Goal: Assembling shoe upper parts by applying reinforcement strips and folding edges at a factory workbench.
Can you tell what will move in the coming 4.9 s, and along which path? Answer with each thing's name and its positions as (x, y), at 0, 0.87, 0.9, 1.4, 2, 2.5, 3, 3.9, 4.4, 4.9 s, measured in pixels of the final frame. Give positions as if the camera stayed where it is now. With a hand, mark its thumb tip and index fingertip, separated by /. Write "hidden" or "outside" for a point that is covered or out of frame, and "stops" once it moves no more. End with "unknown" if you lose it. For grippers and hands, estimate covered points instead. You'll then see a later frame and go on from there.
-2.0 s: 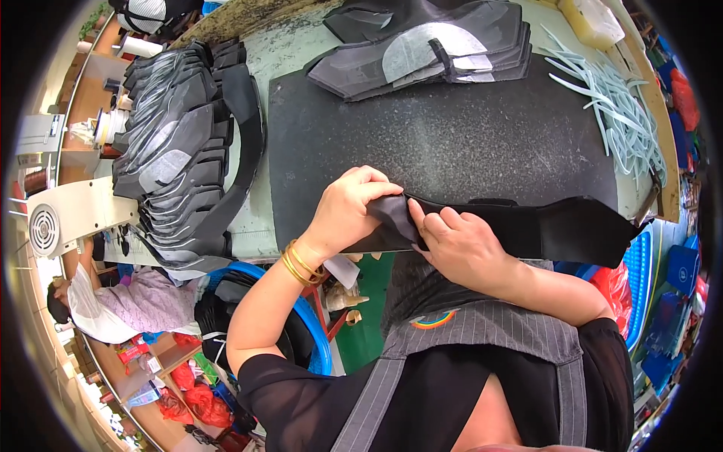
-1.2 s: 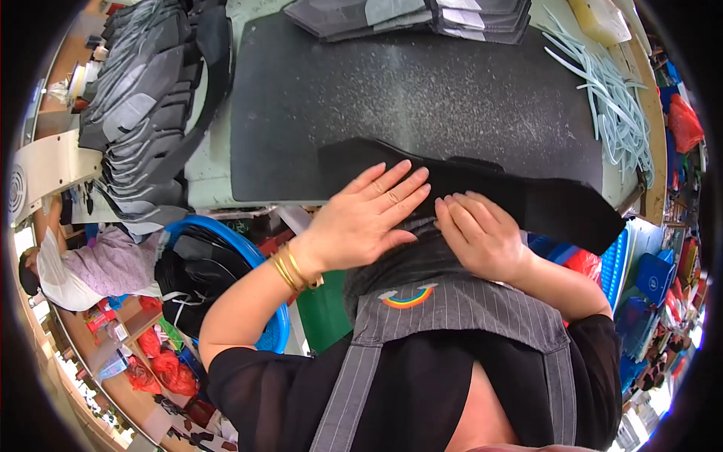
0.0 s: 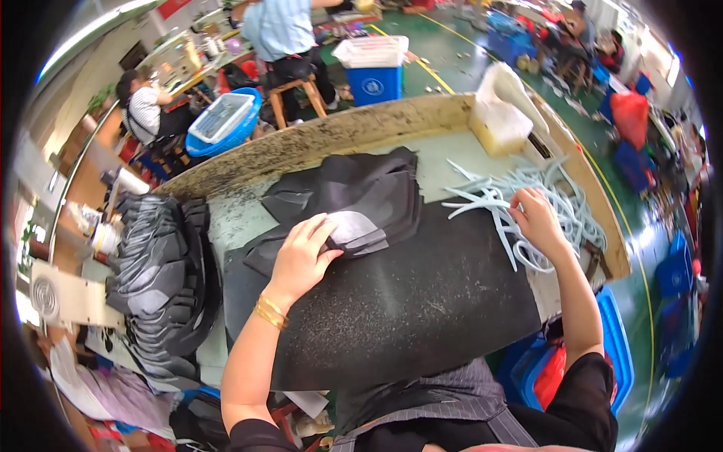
black and grey shoe upper: (339, 226) (391, 335) (388, 336) (392, 347) (375, 356) (381, 348) (381, 347) (380, 344) (388, 358) (390, 362)
light blue reinforcement strip: hidden (431, 345) (420, 353) (387, 380) (392, 358) (387, 353) (388, 353) (379, 350) hidden hidden
left hand: (335, 249)/(330, 220) (399, 389)/(390, 363) (385, 388)/(375, 363) (359, 404)/(356, 386) (382, 406)/(359, 376) (383, 389)/(384, 369) (430, 392)/(415, 352) (407, 381)/(406, 352) (359, 348)/(358, 349) (369, 376)/(375, 356)
right hand: (513, 207)/(516, 205) (401, 359)/(393, 353) (395, 361)/(389, 354) (360, 378)/(358, 371) (398, 361)/(392, 357) (420, 349)/(419, 343) (426, 337)/(434, 328) (416, 334)/(407, 301) (413, 369)/(412, 362) (419, 375)/(403, 358)

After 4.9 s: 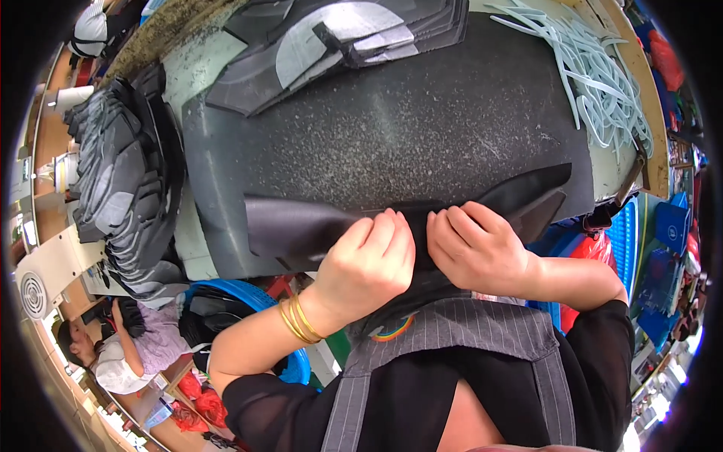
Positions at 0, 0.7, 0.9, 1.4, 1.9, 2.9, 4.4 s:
black and grey shoe upper: (416, 226) (410, 224) (425, 222) (413, 238) (405, 231) (427, 239) (417, 226)
left hand: (386, 245)/(395, 216) (400, 263)/(410, 244) (420, 267)/(416, 247) (458, 241)/(477, 205) (487, 212)/(474, 196) (484, 242)/(501, 203) (306, 242)/(313, 222)
right hand: (452, 245)/(434, 221) (447, 260)/(436, 248) (451, 269)/(443, 252) (525, 196)/(518, 170) (514, 190)/(519, 179) (510, 171)/(524, 151) (378, 259)/(343, 222)

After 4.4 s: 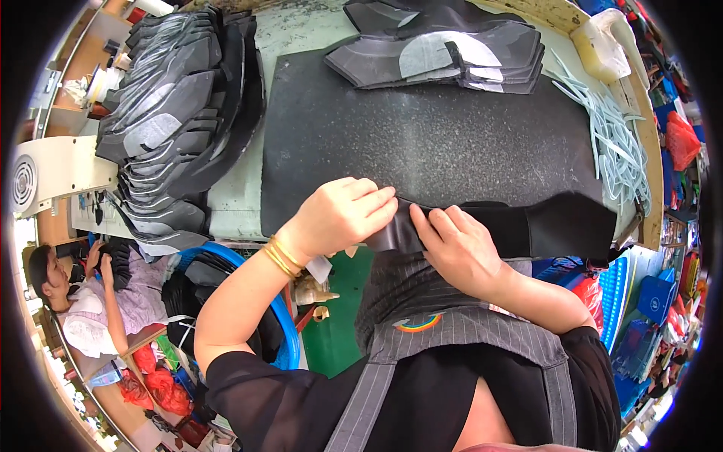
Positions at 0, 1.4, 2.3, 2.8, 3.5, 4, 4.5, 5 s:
black and grey shoe upper: (480, 226) (472, 204) (245, 99) stops
black and grey shoe upper: (441, 54) (441, 54) outside (483, 199) (483, 211) (470, 215) (472, 207) (461, 214)
light blue reinforcement strip: hidden hidden (606, 127) (622, 250) (460, 254) (483, 222) (477, 217) (468, 221)
left hand: (375, 220)/(389, 202) (424, 225)/(443, 207) outside (476, 248)/(483, 237) (409, 277)/(412, 250) (435, 277)/(434, 232) (466, 270)/(476, 226) (507, 277)/(507, 219)
right hand: (430, 254)/(415, 210) (485, 246)/(479, 219) (614, 128)/(607, 126) (596, 235)/(592, 224) (431, 235)/(435, 227) (495, 227)/(495, 218) (518, 220)/(521, 211) (520, 203)/(528, 196)

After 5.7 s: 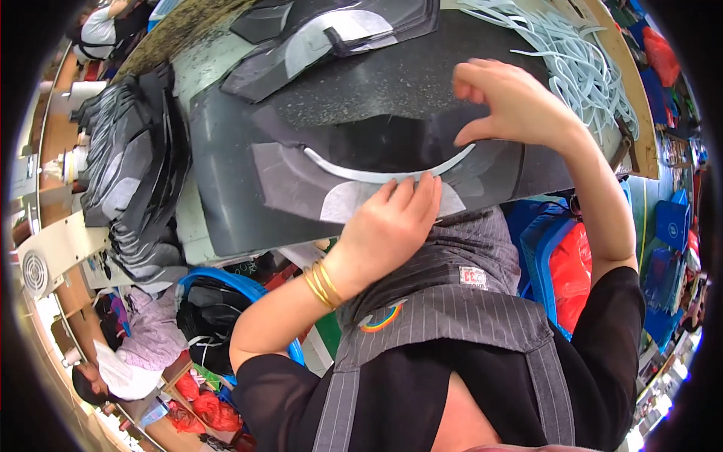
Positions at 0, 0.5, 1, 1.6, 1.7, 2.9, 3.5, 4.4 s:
black and grey shoe upper: (384, 169) (390, 190) (388, 198) (398, 194) (400, 195) (386, 199) (393, 213) (404, 206)
left hand: (426, 216)/(432, 180) (358, 182)/(351, 185) (361, 214)/(367, 188) (379, 238)/(385, 217) (382, 239)/(385, 217) (442, 159)/(429, 170) (456, 204)/(464, 173) (402, 251)/(411, 221)
right hand: (463, 138)/(463, 95) (423, 209)/(418, 197) (427, 213)/(406, 186) (424, 240)/(415, 227) (426, 245)/(416, 231) (461, 206)/(464, 176) (500, 145)/(492, 153) (437, 246)/(432, 185)

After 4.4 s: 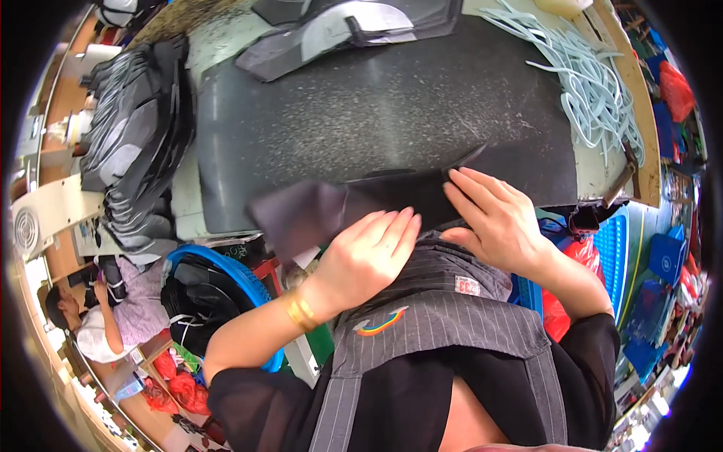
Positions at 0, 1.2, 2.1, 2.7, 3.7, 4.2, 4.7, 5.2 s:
black and grey shoe upper: (407, 201) (416, 190) (412, 210) (403, 200) (209, 121) (162, 127) stops
black and grey shoe upper: (350, 25) (350, 25) (350, 25) (350, 25) (350, 25) (368, 27) (379, 108) (380, 156)
light blue reinforcement strip: hidden hidden hidden hidden hidden hidden (577, 32) (521, 61)
light blue reinforcement strip: hidden hidden hidden hidden hidden hidden (563, 47) (524, 43)
left hand: (400, 247)/(413, 217) (365, 228)/(347, 200) (295, 196)/(304, 171) (278, 182)/(288, 160) (243, 137)/(249, 122) (347, 57)/(345, 21) (351, 132)/(368, 116) (534, 85)/(522, 84)
right hand: (436, 245)/(438, 184) (362, 208)/(359, 198) (347, 231)/(324, 183) (324, 231)/(305, 172) (408, 170)/(397, 130) (541, 59)/(542, 56) (582, 16)/(572, 7) (542, 47)/(533, 49)

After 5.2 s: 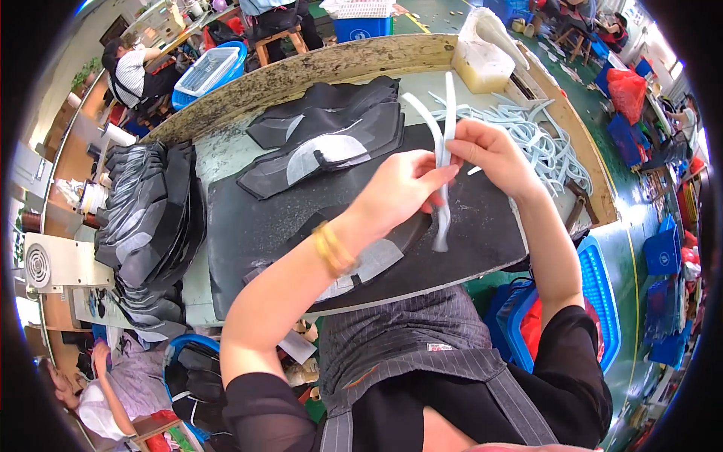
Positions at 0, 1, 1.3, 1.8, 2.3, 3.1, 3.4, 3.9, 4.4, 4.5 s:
black and grey shoe upper: (350, 258) (350, 258) (349, 268) (355, 270) (355, 270) (350, 272) (349, 273) (343, 279) (342, 277) (346, 272)
light blue reinforcement strip: (438, 158) (440, 262) (356, 290) (349, 304) (356, 305) (354, 276) (356, 277) (356, 280) (338, 281) (328, 279)
left hand: (448, 175)/(444, 175) (373, 328)/(368, 290) (322, 326)/(320, 303) (321, 333)/(313, 312) (315, 326)/(313, 314) (351, 315)/(352, 291) (385, 326)/(367, 279) (401, 320)/(386, 267) (373, 310)/(374, 288) (364, 318)/(364, 301)
right hand: (453, 141)/(448, 144) (417, 276)/(394, 277) (333, 290)/(321, 278) (324, 310)/(323, 302) (331, 301)/(330, 295) (382, 277)/(379, 269) (399, 263)/(399, 256) (412, 253)/(417, 246) (345, 272)/(328, 251) (330, 291)/(307, 263)

